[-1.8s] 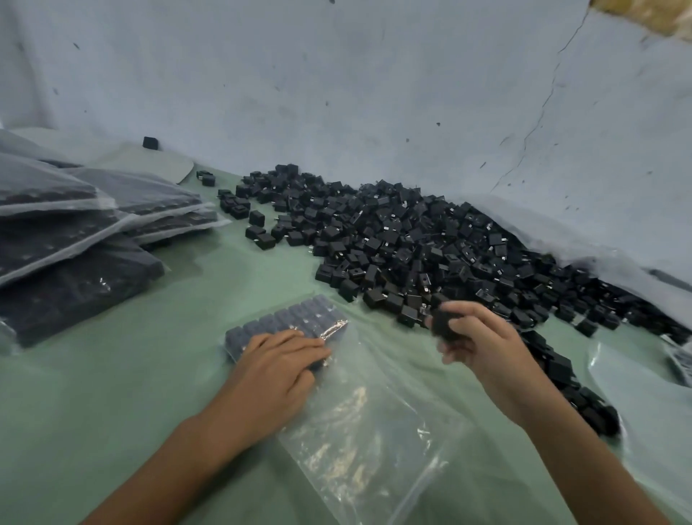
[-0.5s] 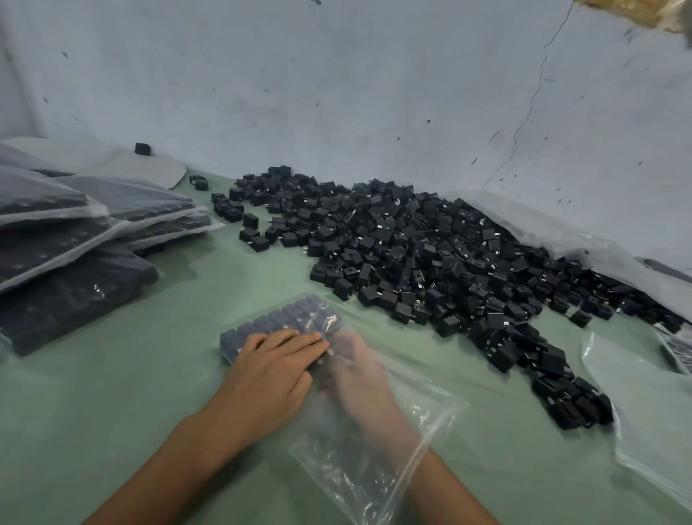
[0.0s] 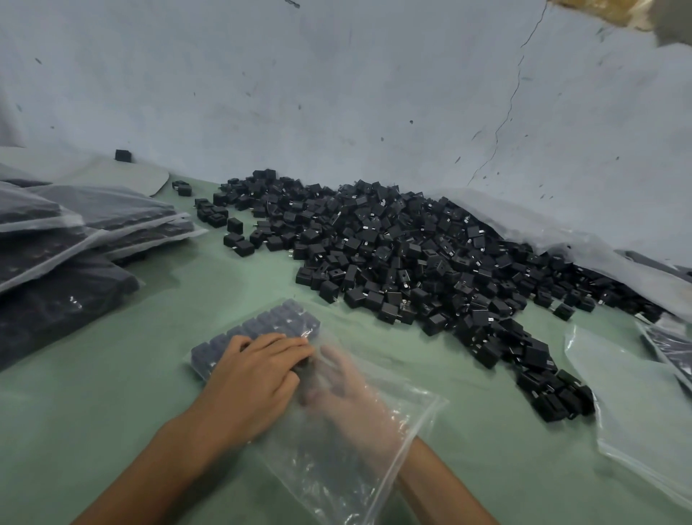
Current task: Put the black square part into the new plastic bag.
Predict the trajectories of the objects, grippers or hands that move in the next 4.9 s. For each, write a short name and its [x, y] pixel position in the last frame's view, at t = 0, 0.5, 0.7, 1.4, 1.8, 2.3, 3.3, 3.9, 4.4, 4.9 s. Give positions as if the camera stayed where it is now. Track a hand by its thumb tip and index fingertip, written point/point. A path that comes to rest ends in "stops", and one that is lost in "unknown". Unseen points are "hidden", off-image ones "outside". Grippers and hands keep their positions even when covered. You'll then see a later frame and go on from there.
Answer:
clear zip bag with rows of black adapters: [319, 403] [316, 405] [314, 405] [318, 407] [318, 410] [314, 401] [308, 407] [311, 409] [311, 407] [307, 417]
black square plug adapter: hidden hidden hidden [415, 319] [411, 500] [317, 358] [312, 367] hidden hidden hidden
black square plug adapter: hidden hidden hidden hidden hidden hidden hidden hidden [425, 292] [483, 458]
left hand: [291, 363]/[314, 347] [291, 367]/[312, 352] [290, 366]/[311, 352] [289, 366]/[309, 354] [290, 365]/[312, 349] [289, 365]/[309, 350] [293, 369]/[317, 339] stops
right hand: [313, 391]/[306, 352] [418, 510]/[400, 517] [418, 346]/[406, 342] [425, 328]/[413, 312] [422, 519]/[393, 476] [318, 368]/[309, 353] [308, 354]/[304, 339] [460, 363]/[442, 356] [421, 292]/[419, 283] [486, 494]/[457, 446]

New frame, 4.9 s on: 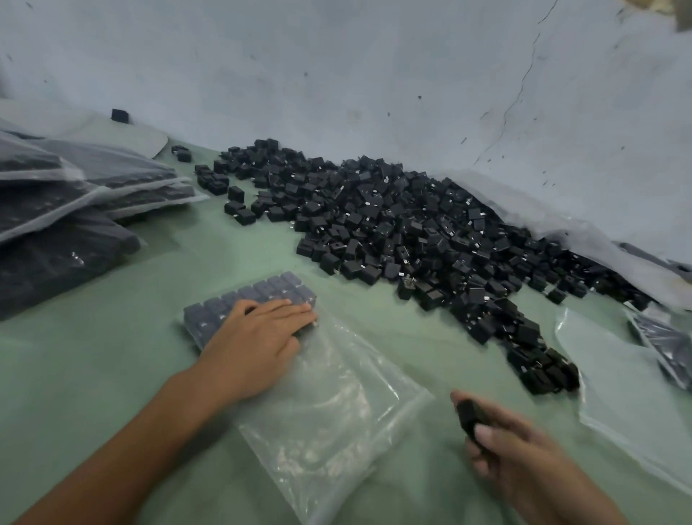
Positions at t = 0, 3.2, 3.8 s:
black square plug adapter: [474, 420] [339, 343] [323, 327]
right hand: [474, 452]/[449, 409] [317, 385]/[325, 333] [313, 353]/[333, 313]

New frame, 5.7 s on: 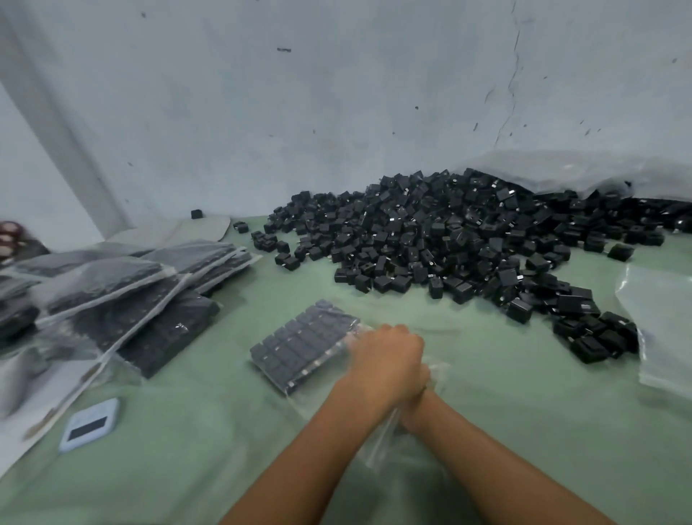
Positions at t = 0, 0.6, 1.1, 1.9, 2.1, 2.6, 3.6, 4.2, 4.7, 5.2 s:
clear zip bag with rows of black adapters: [344, 376] [349, 373] [351, 378] [358, 371] [382, 371] [381, 367] [382, 372] stops
bunch of black plug adapters: hidden hidden hidden hidden hidden hidden [497, 310] [509, 320] [476, 327] [489, 329]
left hand: [417, 355]/[410, 350] [428, 357]/[431, 363] [321, 336]/[306, 321] [330, 342]/[305, 319] [355, 338]/[331, 319] [348, 346]/[328, 326] [347, 345]/[323, 331] [348, 342]/[325, 329] [343, 339]/[323, 334] [404, 431]/[370, 426]

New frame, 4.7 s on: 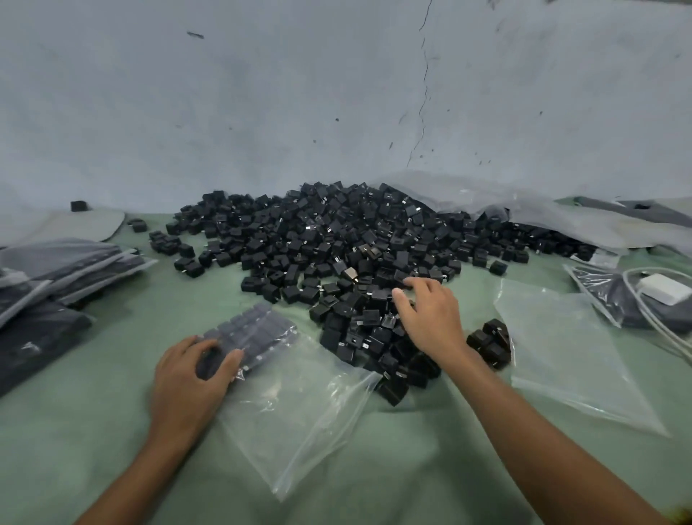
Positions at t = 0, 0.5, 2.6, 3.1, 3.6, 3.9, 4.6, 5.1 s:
clear zip bag with rows of black adapters: [283, 388] [274, 394] [264, 400] [268, 391] [268, 387] [269, 388] [270, 394] [272, 394]
black square plug adapter: hidden [409, 388] hidden [225, 408] [231, 404] [225, 407] hidden hidden
black square plug adapter: hidden hidden hidden hidden hidden hidden [377, 370] [381, 445]
left hand: [238, 356]/[218, 350] [289, 453]/[256, 451] [276, 462]/[264, 475] [276, 464]/[262, 478] [206, 425]/[212, 413] [198, 419]/[207, 385] [194, 429]/[209, 390] [197, 431]/[214, 394]
right hand: [399, 290]/[404, 283] [393, 391]/[394, 370] unknown

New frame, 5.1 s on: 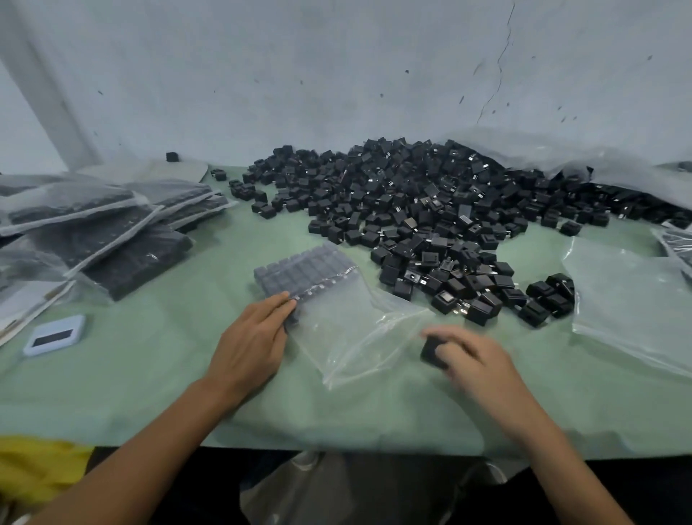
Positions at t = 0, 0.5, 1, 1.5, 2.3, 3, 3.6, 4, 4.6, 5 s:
black square plug adapter: [436, 352] [322, 315] [308, 308] [307, 310] [309, 314] [312, 313] hidden hidden hidden hidden
black square plug adapter: [402, 289] [402, 289] [402, 289] [402, 289] [402, 289] [402, 289] [402, 289] [403, 290] [459, 327] [336, 318]
left hand: [278, 328]/[290, 303] [277, 332]/[292, 312] [289, 318]/[284, 292] [291, 322]/[286, 299] [281, 309]/[284, 291] [287, 319]/[301, 300] stops
right hand: [437, 348]/[420, 331] [314, 316]/[308, 305] [312, 318]/[306, 309] [315, 311]/[312, 312] [320, 313]/[318, 320] [308, 312]/[312, 317] [332, 346]/[316, 331] [412, 287]/[395, 274] [465, 326]/[451, 317] [336, 327]/[326, 319]

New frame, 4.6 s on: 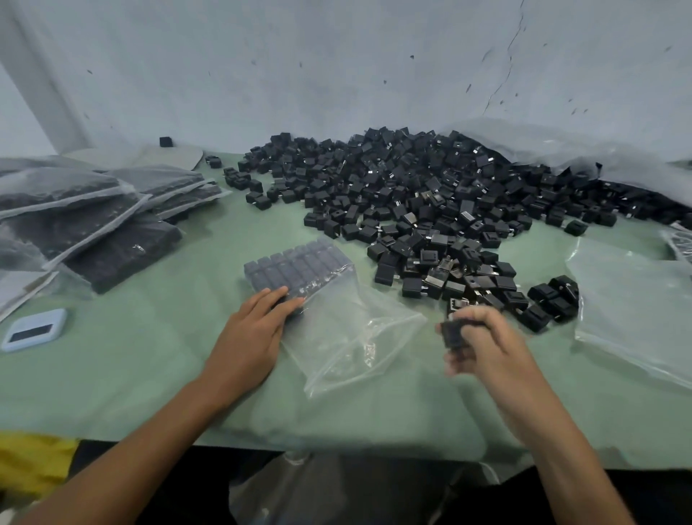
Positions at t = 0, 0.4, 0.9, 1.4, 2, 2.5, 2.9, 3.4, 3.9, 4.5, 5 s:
black square plug adapter: [457, 333] [328, 320] [318, 309] [313, 305] hidden hidden hidden hidden hidden hidden hidden
black square plug adapter: [458, 306] [458, 306] [458, 306] [458, 306] [458, 306] [459, 309] [457, 321] [382, 377] [338, 307] [327, 298] [327, 294]
left hand: [278, 320]/[294, 301] [277, 318]/[295, 300] [274, 325]/[301, 300] [290, 312]/[303, 289] [304, 317]/[315, 291] [310, 323]/[315, 292] [311, 322]/[314, 291] [311, 322]/[315, 291] [302, 313]/[313, 291] [304, 314]/[313, 291] [312, 304]/[319, 302]
right hand: [464, 332]/[449, 323] [328, 328]/[318, 321] [316, 310]/[309, 306] [318, 300]/[311, 303] [324, 335]/[311, 318] [462, 314]/[454, 307] [452, 325]/[461, 312] [370, 379]/[373, 363] [321, 310]/[321, 299] [321, 303]/[313, 297] [329, 293]/[317, 303]

